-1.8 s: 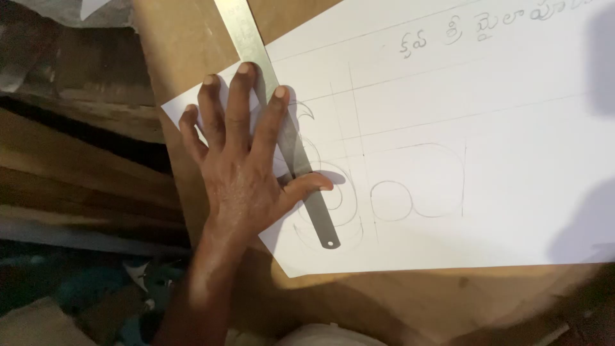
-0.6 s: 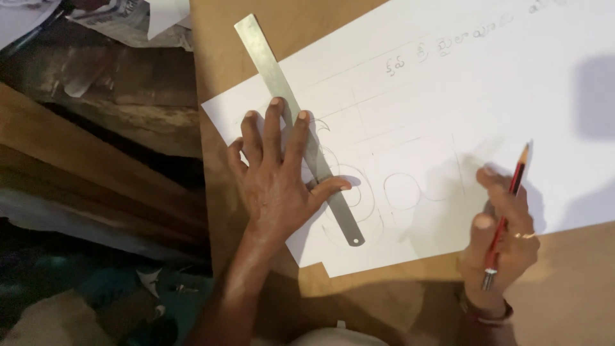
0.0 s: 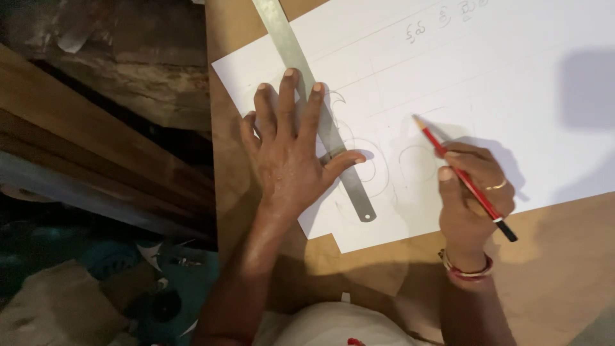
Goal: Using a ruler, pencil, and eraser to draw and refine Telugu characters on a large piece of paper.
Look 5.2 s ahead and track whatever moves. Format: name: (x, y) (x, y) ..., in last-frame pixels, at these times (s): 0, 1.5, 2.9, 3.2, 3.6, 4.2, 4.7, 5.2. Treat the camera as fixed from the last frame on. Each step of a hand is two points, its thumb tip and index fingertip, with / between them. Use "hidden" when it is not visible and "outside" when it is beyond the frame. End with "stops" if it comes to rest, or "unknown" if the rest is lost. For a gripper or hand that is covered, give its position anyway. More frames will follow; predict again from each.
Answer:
red and black pencil: (464, 178) (490, 175) (472, 172) (486, 171) (492, 165) (480, 171) (456, 165) (452, 163)
right hand: (443, 164)/(454, 156) (468, 162)/(475, 154) (453, 163)/(456, 152) (466, 159)/(469, 149) (473, 155)/(481, 144) (461, 161)/(465, 155) (436, 153)/(439, 144) (433, 151)/(438, 142)

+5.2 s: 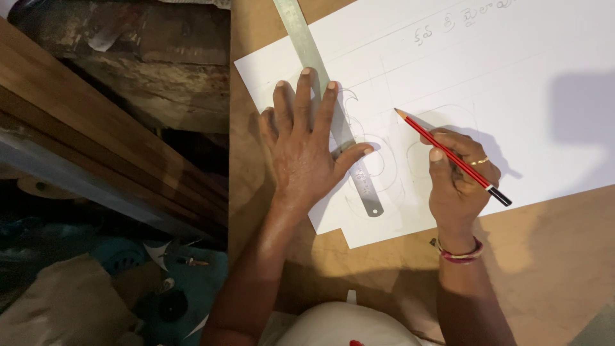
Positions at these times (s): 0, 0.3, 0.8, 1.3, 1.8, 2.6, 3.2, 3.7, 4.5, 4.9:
red and black pencil: (453, 157) (469, 172) (518, 228) (488, 219) (540, 233) (539, 209) (551, 225) (549, 226) (548, 228) (540, 227)
steel ruler: (329, 103) (330, 105) (329, 106) (330, 104) (329, 106) (348, 91) stops
large white paper with Telugu letters: (473, 102) (473, 102) (473, 102) (473, 102) (473, 102) (494, 109) (493, 107) (499, 101) stops
left hand: (371, 148)/(330, 86) (374, 150)/(332, 89) (374, 147)/(331, 89) (374, 147)/(331, 90) (374, 149)/(329, 92) (381, 135)/(348, 66) stops
right hand: (434, 146)/(439, 138) (454, 166)/(456, 156) (481, 220)/(501, 203) (456, 212)/(475, 201) (499, 221)/(543, 212) (490, 203)/(539, 190) (500, 210)/(561, 206) (500, 212)/(553, 206) (507, 216)/(550, 210) (515, 217)/(537, 204)

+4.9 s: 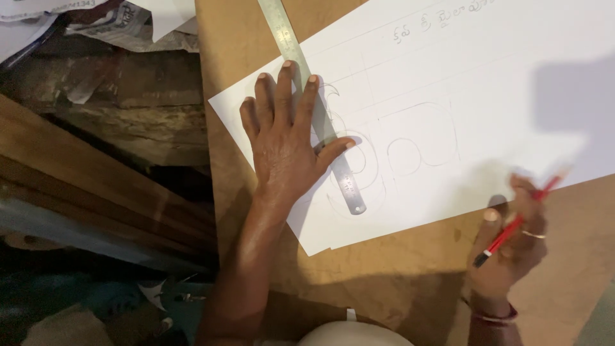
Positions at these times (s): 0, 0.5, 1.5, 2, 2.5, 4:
red and black pencil: (520, 217) (448, 154) (462, 142) (465, 141) (478, 138) (446, 123)
right hand: (495, 210)/(513, 194) (431, 145)/(435, 135) (444, 132)/(450, 128) (449, 129)/(455, 122) (462, 126)/(470, 118) (432, 117)/(432, 110)

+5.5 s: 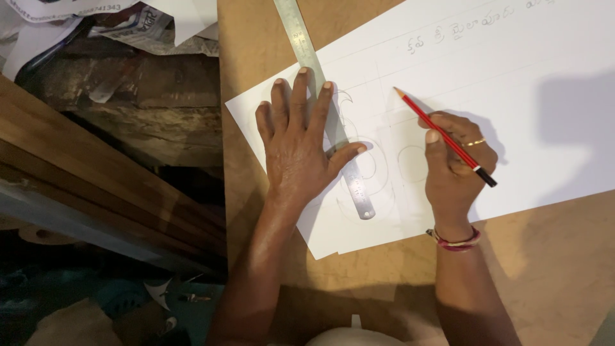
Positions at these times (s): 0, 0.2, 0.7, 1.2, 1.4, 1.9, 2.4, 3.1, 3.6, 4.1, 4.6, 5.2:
red and black pencil: (445, 136) (448, 135) (449, 132) (460, 129) (452, 133) (454, 135) (465, 132) (491, 134) (486, 149) (449, 160) (505, 180) (506, 181)
steel ruler: (325, 106) (325, 106) (324, 106) (324, 106) (325, 106) (326, 106) (326, 107) (325, 107) (325, 108) (325, 109) (325, 118) (302, 111)
left hand: (367, 149)/(326, 86) (367, 149)/(326, 87) (367, 147)/(325, 87) (367, 146)/(325, 87) (367, 146)/(325, 87) (368, 147)/(327, 86) (368, 148)/(325, 88) (368, 148)/(324, 89) (367, 148)/(323, 90) (368, 148)/(324, 90) (364, 156)/(325, 97) (340, 148)/(301, 87)
right hand: (431, 129)/(435, 119) (436, 128)/(441, 117) (438, 126)/(439, 120) (446, 122)/(452, 113) (438, 125)/(442, 118) (438, 128)/(443, 119) (450, 126)/(455, 119) (478, 126)/(483, 123) (474, 141)/(478, 137) (437, 156)/(439, 148) (497, 175)/(498, 167) (498, 176)/(498, 168)

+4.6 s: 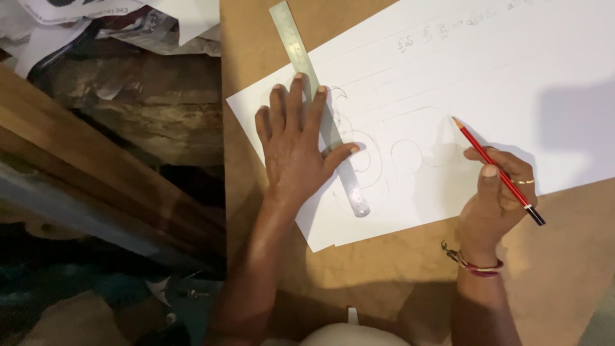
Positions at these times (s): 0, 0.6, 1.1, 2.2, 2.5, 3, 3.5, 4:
red and black pencil: (498, 170) (499, 171) (501, 167) (447, 156) (450, 156) (441, 159) stops
steel ruler: (320, 111) (297, 104) (306, 107) stops
left hand: (359, 148)/(320, 90) (335, 141)/(295, 80) (346, 146)/(306, 86) stops
right hand: (489, 165)/(491, 158) (491, 166)/(491, 159) (494, 164)/(494, 157) (433, 150)/(436, 144) (437, 149)/(440, 144) (426, 152)/(429, 146) stops

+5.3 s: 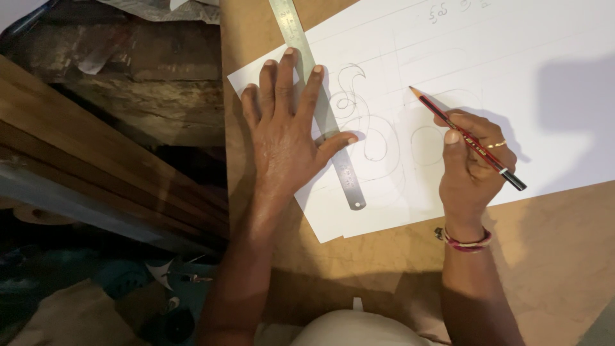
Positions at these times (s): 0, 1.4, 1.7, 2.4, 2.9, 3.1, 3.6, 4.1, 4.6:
red and black pencil: (467, 137) (463, 144) (469, 147) (468, 136) (464, 135) (464, 138) (468, 145) (477, 146) (487, 146)
right hand: (452, 129)/(455, 122) (446, 136)/(449, 130) (451, 138)/(455, 131) (454, 128)/(456, 118) (448, 126)/(450, 123) (448, 128)/(448, 124) (451, 135)/(453, 127) (460, 138)/(462, 131) (471, 136)/(473, 129)

